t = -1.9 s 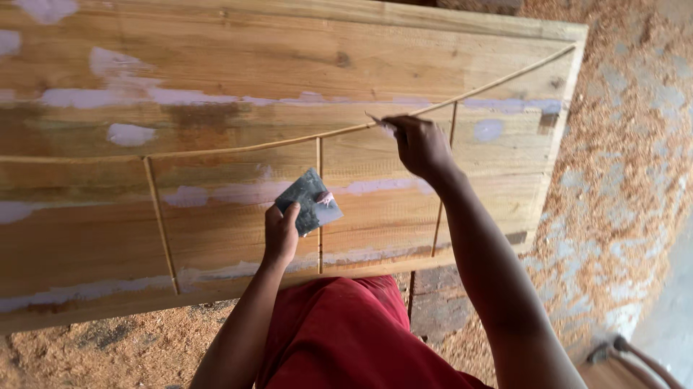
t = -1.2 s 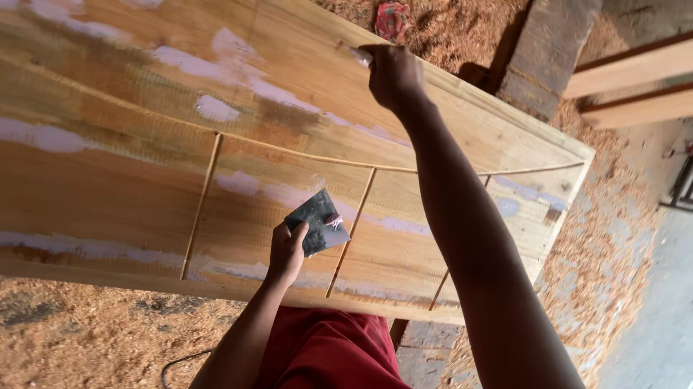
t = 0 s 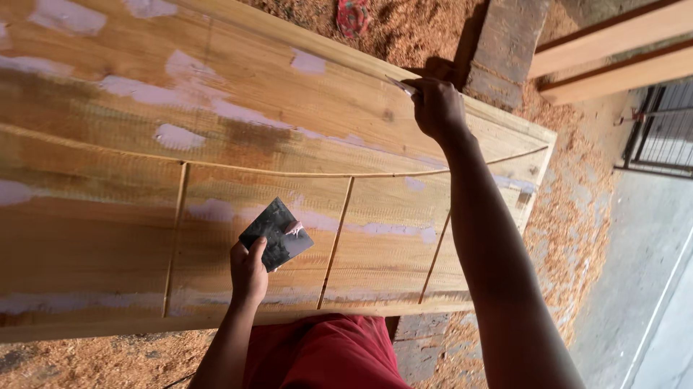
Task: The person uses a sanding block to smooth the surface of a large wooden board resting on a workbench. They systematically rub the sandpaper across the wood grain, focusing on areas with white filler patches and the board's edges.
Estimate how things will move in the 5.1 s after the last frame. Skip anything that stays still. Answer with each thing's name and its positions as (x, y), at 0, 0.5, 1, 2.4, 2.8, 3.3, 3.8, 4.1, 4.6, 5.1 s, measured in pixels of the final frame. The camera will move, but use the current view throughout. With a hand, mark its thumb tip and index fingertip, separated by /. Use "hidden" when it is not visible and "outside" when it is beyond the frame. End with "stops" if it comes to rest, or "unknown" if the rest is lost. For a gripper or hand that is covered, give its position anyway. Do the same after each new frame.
dark square metal putty scraper: (277, 234) (292, 232) (293, 235) (329, 233) (352, 234) (362, 252) (376, 265) (396, 265) (421, 294) (440, 292)
dark square metal putty scraper: (405, 88) (381, 97) (380, 94) (425, 119) (455, 245) (458, 243) (464, 247) (464, 271) (478, 292) (470, 336)
left hand: (262, 239)/(267, 238) (277, 237)/(282, 233) (281, 239)/(285, 235) (315, 230)/(319, 226) (344, 229)/(348, 225) (353, 247)/(353, 250) (369, 259)/(372, 261) (390, 259)/(392, 262) (417, 293)/(419, 285) (435, 294)/(434, 300)
right hand: (411, 90)/(398, 80) (395, 99)/(381, 91) (394, 96)/(379, 85) (433, 125)/(415, 110) (459, 250)/(457, 249) (458, 251)/(454, 240) (472, 248)/(462, 242) (479, 269)/(468, 261) (482, 293)/(472, 287) (486, 330)/(470, 337)

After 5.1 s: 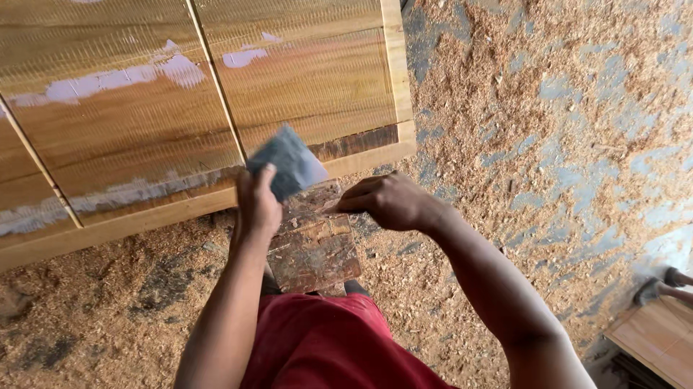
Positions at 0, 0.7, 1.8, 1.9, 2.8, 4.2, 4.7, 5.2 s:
dark square metal putty scraper: (286, 163) (313, 206) (313, 212) (310, 214) (297, 200) (494, 162) (345, 142) (450, 198)
dark square metal putty scraper: (338, 207) (389, 140) (352, 150) (350, 160) (348, 185) (578, 153) (446, 109) (416, 117)
left hand: (274, 168)/(282, 177) (299, 209)/(304, 215) (298, 214)/(306, 217) (298, 215)/(305, 220) (280, 205)/(287, 195) (484, 155)/(482, 161) (342, 154)/(350, 147) (451, 208)/(456, 207)
right hand: (365, 192)/(338, 208) (387, 137)/(378, 136) (356, 151)/(340, 145) (356, 155)/(340, 148) (346, 189)/(343, 180) (586, 158)/(570, 148) (462, 97)/(442, 110) (422, 94)/(410, 126)

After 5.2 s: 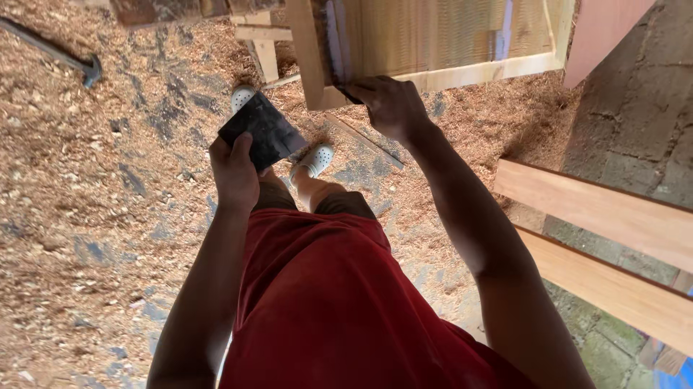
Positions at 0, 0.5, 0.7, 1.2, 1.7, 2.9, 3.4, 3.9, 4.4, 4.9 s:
dark square metal putty scraper: (262, 132) (283, 150) (283, 153) (274, 136) (243, 110) (255, 127) (284, 136) (313, 88) (316, 114) (373, 128)
dark square metal putty scraper: (351, 92) (360, 118) (367, 114) (354, 101) (333, 105) (357, 105) (354, 125) (377, 115) (394, 93) (412, 116)
left hand: (249, 134)/(251, 140) (271, 151)/(279, 150) (271, 157)/(276, 153) (260, 134)/(266, 139) (230, 106)/(235, 117) (245, 123)/(247, 133) (272, 133)/(278, 141) (295, 88)/(294, 85) (300, 120)/(305, 118) (360, 134)/(355, 129)
right hand: (373, 97)/(343, 84) (365, 132)/(348, 117) (379, 117)/(360, 110) (354, 121)/(357, 95) (334, 125)/(337, 99) (348, 114)/(343, 99) (364, 142)/(354, 120) (382, 121)/(370, 99) (388, 113)/(377, 90) (428, 105)/(410, 125)

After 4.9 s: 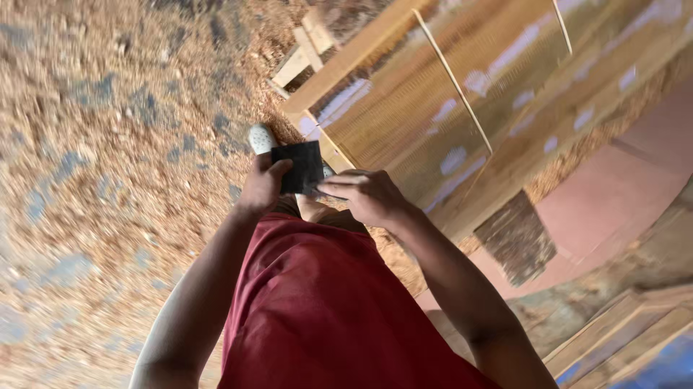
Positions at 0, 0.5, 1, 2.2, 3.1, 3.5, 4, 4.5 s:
dark square metal putty scraper: (298, 169) (253, 171) (262, 177) (327, 154) (327, 163) (321, 165) (334, 159) (340, 160)
dark square metal putty scraper: (328, 184) (330, 125) (341, 128) (393, 81) (375, 89) (398, 70) (421, 61) (387, 69)
left hand: (286, 160)/(287, 154) (242, 172)/(250, 179) (250, 181)/(258, 185) (316, 156)/(321, 158) (317, 164)/(321, 172) (311, 167)/(314, 172) (325, 157)/(330, 164) (329, 161)/(332, 167)
right hand: (344, 189)/(321, 186) (336, 127)/(319, 125) (346, 129)/(329, 128) (393, 89)/(379, 88) (390, 89)/(372, 84) (408, 72)/(389, 72) (427, 57)/(408, 58) (399, 71)/(385, 71)

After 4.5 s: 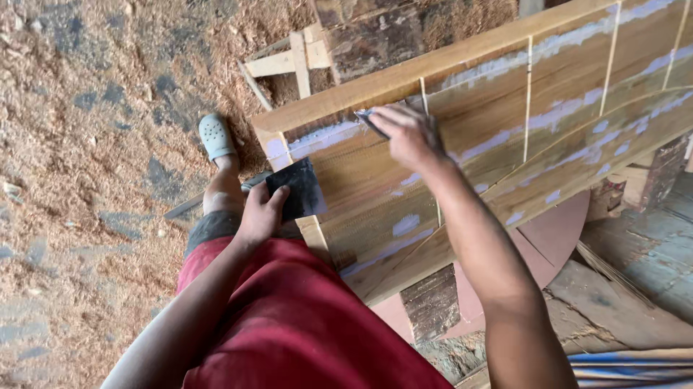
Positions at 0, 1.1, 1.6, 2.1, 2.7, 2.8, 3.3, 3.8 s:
dark square metal putty scraper: (296, 190) (252, 200) (311, 206) (349, 224) (334, 266) (333, 274) (308, 213) (360, 135)
dark square metal putty scraper: (376, 120) (315, 159) (382, 252) (399, 293) (422, 318) (398, 259) (338, 289) (300, 255)
left hand: (284, 189)/(284, 195) (240, 198)/(240, 208) (292, 201)/(300, 205) (330, 212)/(336, 214) (326, 251)/(351, 243) (324, 253)/(345, 252) (321, 187)/(333, 194) (355, 113)/(359, 119)
right hand: (386, 127)/(373, 120) (326, 165)/(306, 157) (381, 265)/(382, 248) (393, 302)/(396, 288) (462, 326)/(456, 306) (447, 259)/(433, 240) (370, 284)/(372, 276) (303, 254)/(314, 257)

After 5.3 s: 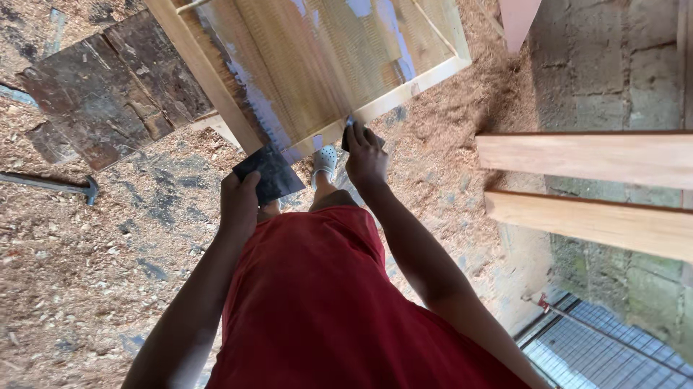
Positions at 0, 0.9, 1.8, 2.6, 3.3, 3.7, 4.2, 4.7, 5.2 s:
dark square metal putty scraper: (269, 175) (265, 170) (299, 116) (316, 73) (362, 81) (393, 65) (426, 97) (476, 102) outside
dark square metal putty scraper: (355, 136) (351, 133) (340, 127) (409, 79) (456, 47) outside (472, 17) (469, 17) outside
left hand: (257, 173)/(264, 172) (253, 169)/(257, 171) (287, 112)/(289, 109) (307, 77)/(311, 77) (357, 90)/(355, 88) (391, 77)/(384, 80) (425, 109)/(426, 108) (477, 110)/(477, 110) (427, 10)/(434, 10)
right hand: (358, 149)/(350, 125) (369, 145)/(351, 122) (349, 141)/(339, 114) (418, 93)/(401, 89) (465, 47)/(446, 50) outside (479, 4)/(466, 23) (474, 6)/(463, 22) outside

